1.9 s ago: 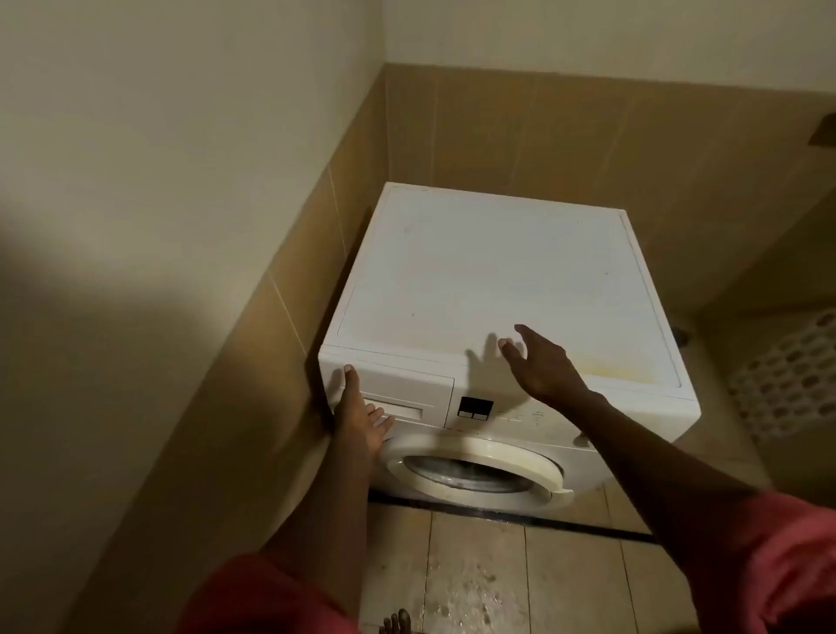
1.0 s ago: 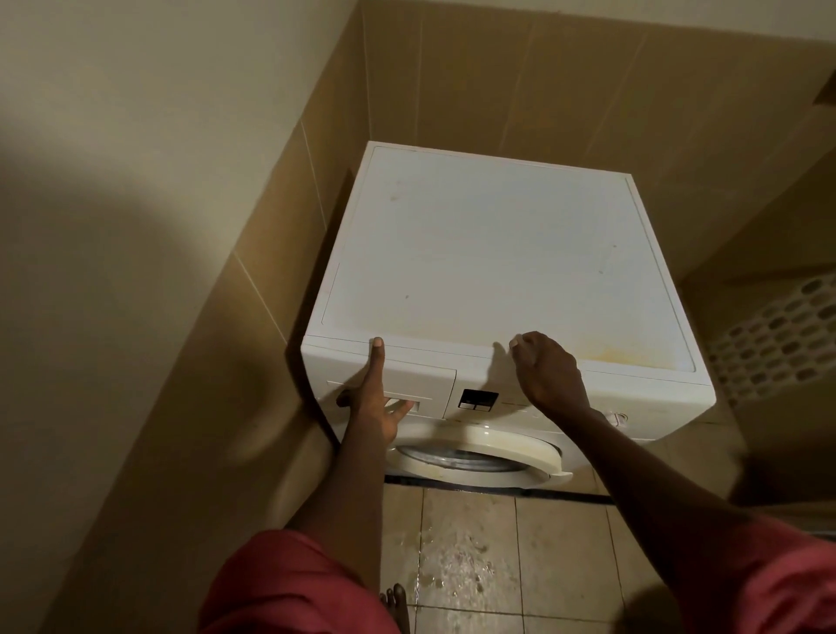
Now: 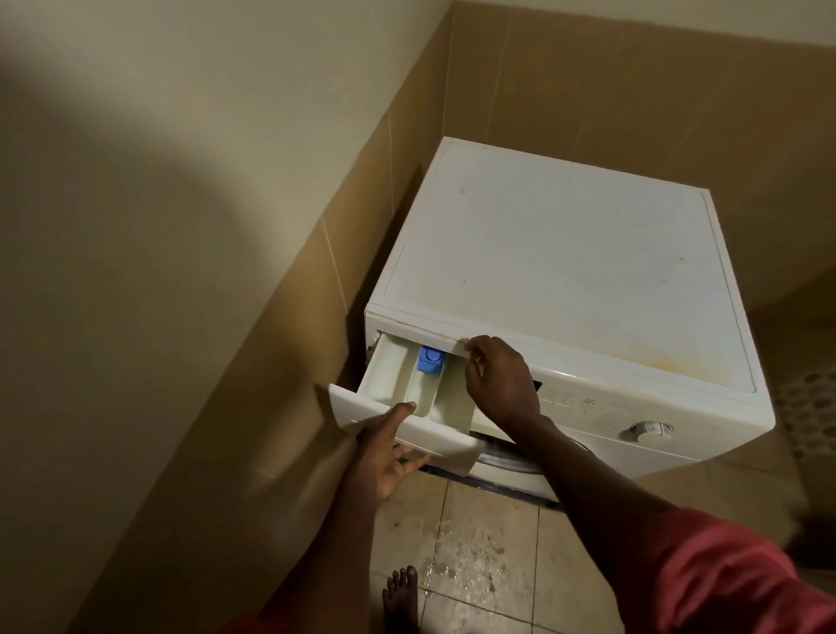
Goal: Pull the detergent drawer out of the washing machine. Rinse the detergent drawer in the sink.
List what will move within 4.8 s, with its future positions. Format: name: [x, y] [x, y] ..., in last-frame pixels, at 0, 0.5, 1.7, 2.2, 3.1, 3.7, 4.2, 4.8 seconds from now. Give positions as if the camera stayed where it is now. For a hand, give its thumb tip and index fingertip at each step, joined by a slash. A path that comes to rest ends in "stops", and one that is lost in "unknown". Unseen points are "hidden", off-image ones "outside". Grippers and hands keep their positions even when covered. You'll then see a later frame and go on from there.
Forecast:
white detergent drawer with blue insert: [413, 392] [412, 401] [410, 434] [489, 492] outside hidden hidden hidden
left hand: [419, 415]/[401, 413] [415, 428]/[399, 425] [403, 479]/[397, 475] [469, 535]/[444, 514] outside unknown
right hand: [475, 360]/[467, 348] [428, 395]/[435, 358] [415, 442]/[421, 397] [553, 440]/[560, 400] outside unknown

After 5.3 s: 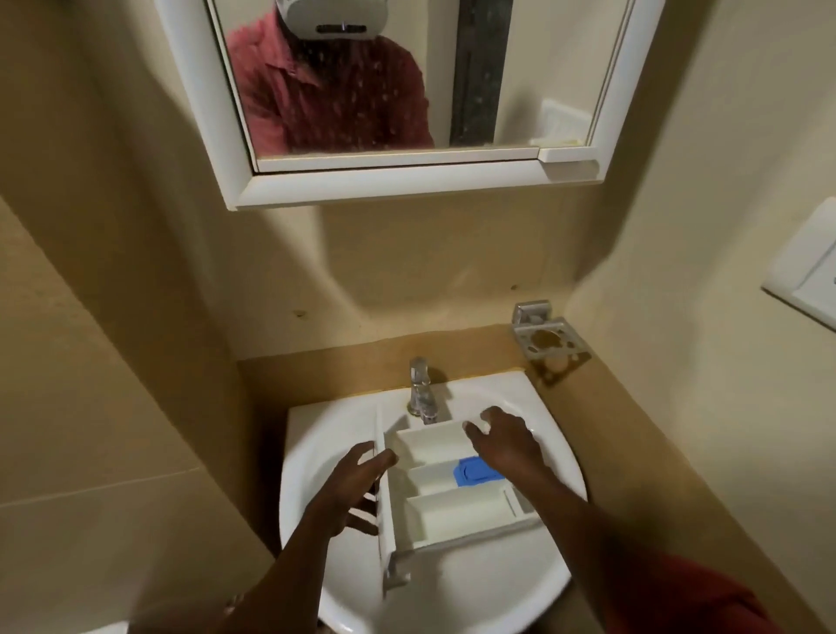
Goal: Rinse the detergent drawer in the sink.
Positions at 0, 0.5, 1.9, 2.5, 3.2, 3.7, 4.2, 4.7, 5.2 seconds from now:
white detergent drawer with blue insert: [451, 486] [451, 471] [445, 480] [441, 483] [437, 481] [443, 483] [440, 482] [435, 486] [434, 489]
left hand: [396, 456]/[387, 452] [407, 458]/[382, 450] [404, 477]/[386, 462] [400, 473]/[383, 463] [394, 476]/[382, 462] [410, 474]/[387, 453] [411, 474]/[384, 454] [405, 471]/[380, 463] [397, 470]/[376, 468]
right hand: [468, 422]/[483, 417] [415, 372]/[429, 368] [447, 430]/[456, 438] [429, 440]/[445, 436] [407, 472]/[407, 479] [416, 470]/[415, 473] [435, 461]/[440, 456] [435, 441]/[445, 445] [427, 448]/[440, 447]

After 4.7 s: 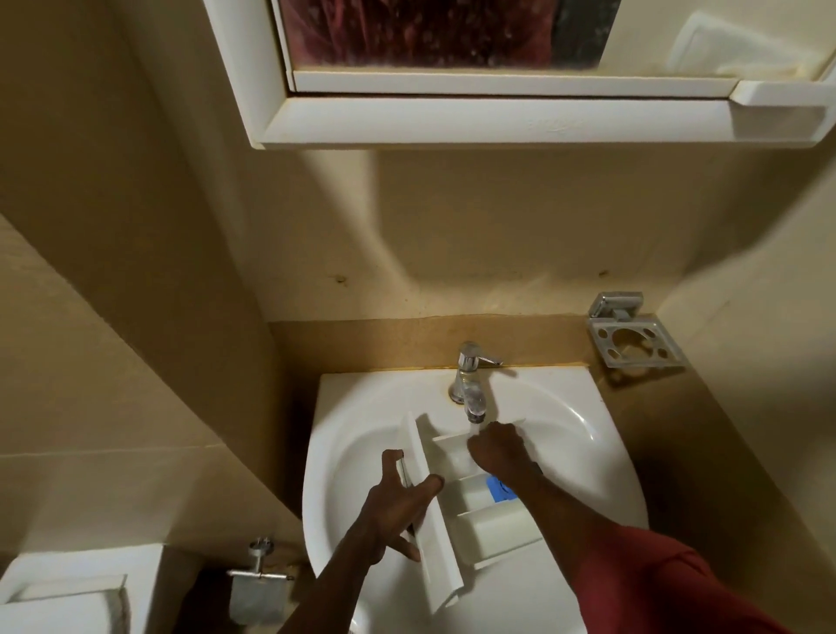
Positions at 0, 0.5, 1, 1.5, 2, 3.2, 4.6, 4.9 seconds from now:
right hand: [476, 440]/[486, 443] [465, 445]/[479, 444] [433, 466]/[433, 446] [439, 479]/[427, 459] [472, 446]/[482, 442] [488, 434]/[497, 436] [485, 437]/[498, 435] [454, 442]/[466, 444]

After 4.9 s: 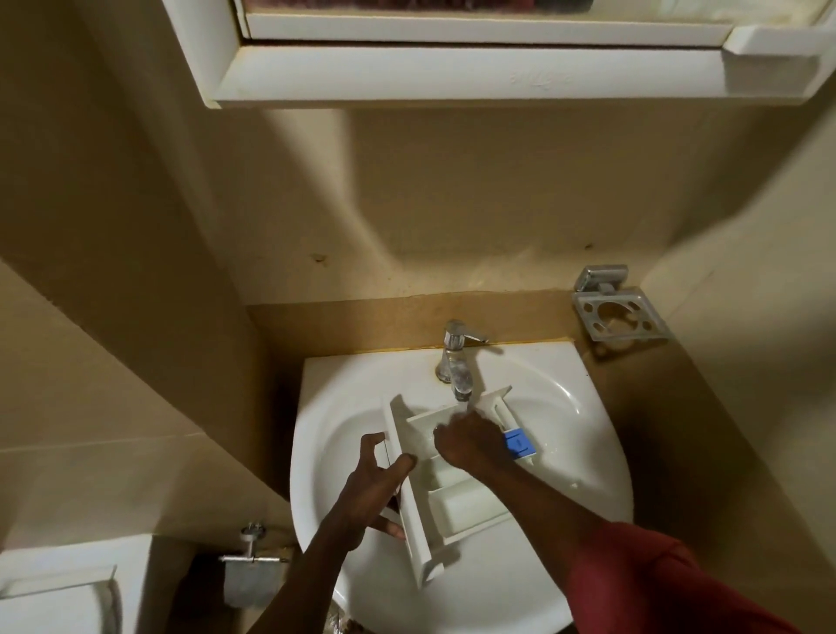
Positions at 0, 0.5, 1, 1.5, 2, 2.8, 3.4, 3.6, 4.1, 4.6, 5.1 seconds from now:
white detergent drawer with blue insert: [457, 476] [474, 483] [477, 482] [453, 514] [442, 495] [428, 475] [421, 454] [426, 458] stops
left hand: [417, 458]/[396, 442] [443, 469]/[410, 439] [409, 450]/[393, 459] [416, 443]/[403, 446] [410, 463]/[407, 456] [384, 438]/[373, 417] [385, 432]/[359, 400] [389, 437]/[363, 403] [388, 439]/[362, 404] stops
right hand: [443, 420]/[455, 422] [491, 420]/[503, 410] [502, 419]/[492, 426] [433, 438]/[431, 443] [471, 404]/[472, 403] [465, 415]/[473, 395] [457, 489]/[463, 456] [465, 465]/[478, 447] [462, 465]/[475, 418] [457, 447]/[446, 453] [446, 434]/[425, 432]

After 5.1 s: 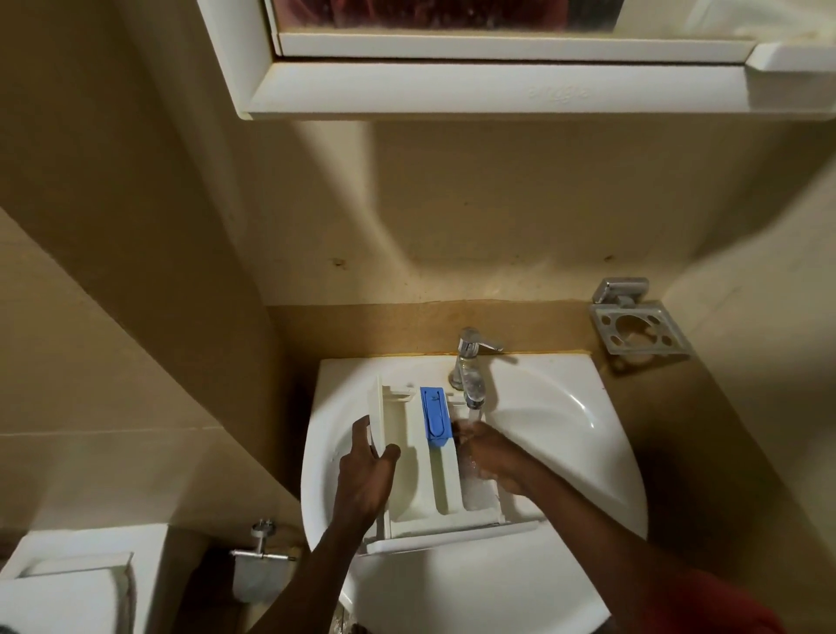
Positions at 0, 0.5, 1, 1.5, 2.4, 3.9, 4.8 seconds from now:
right hand: [456, 442]/[435, 439] [453, 430]/[435, 426] [481, 470]/[458, 466] [468, 432]/[450, 413] [454, 413]/[448, 408] [469, 433]/[460, 408] [467, 467]/[481, 454]

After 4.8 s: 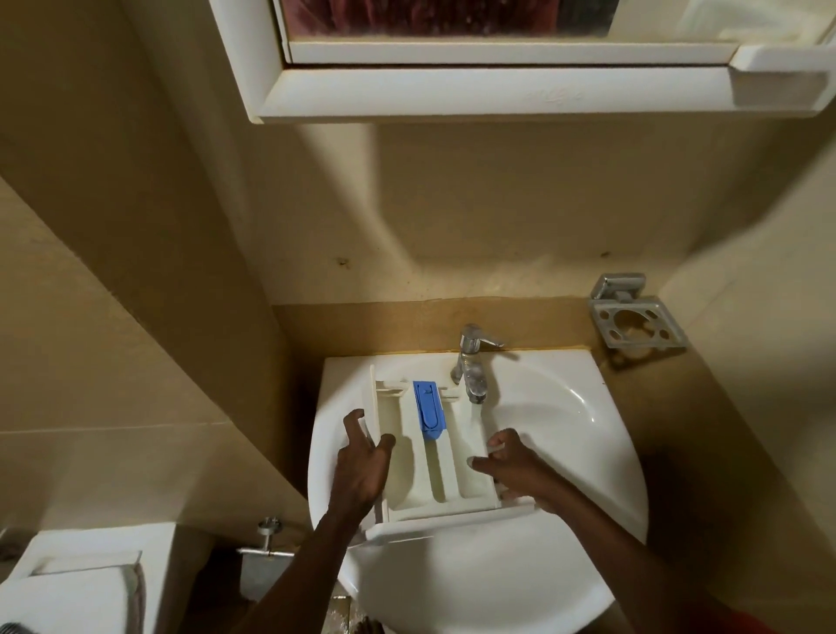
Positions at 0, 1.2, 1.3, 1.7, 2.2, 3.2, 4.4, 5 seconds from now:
white detergent drawer with blue insert: [432, 456] [471, 466] [471, 462] [467, 458] [465, 461] [468, 459] [461, 463] [463, 464]
left hand: [391, 433]/[369, 411] [436, 435]/[422, 440] [440, 431]/[422, 433] [434, 422]/[417, 426] [426, 429]/[413, 432] [431, 425]/[415, 425] [418, 433]/[409, 435] [420, 430]/[405, 433]
right hand: [470, 460]/[484, 448] [493, 411]/[483, 398] [494, 405]/[481, 391] [517, 399]/[500, 395] [524, 446]/[495, 435] [469, 494]/[465, 462] [485, 420]/[472, 419] [504, 453]/[468, 448]

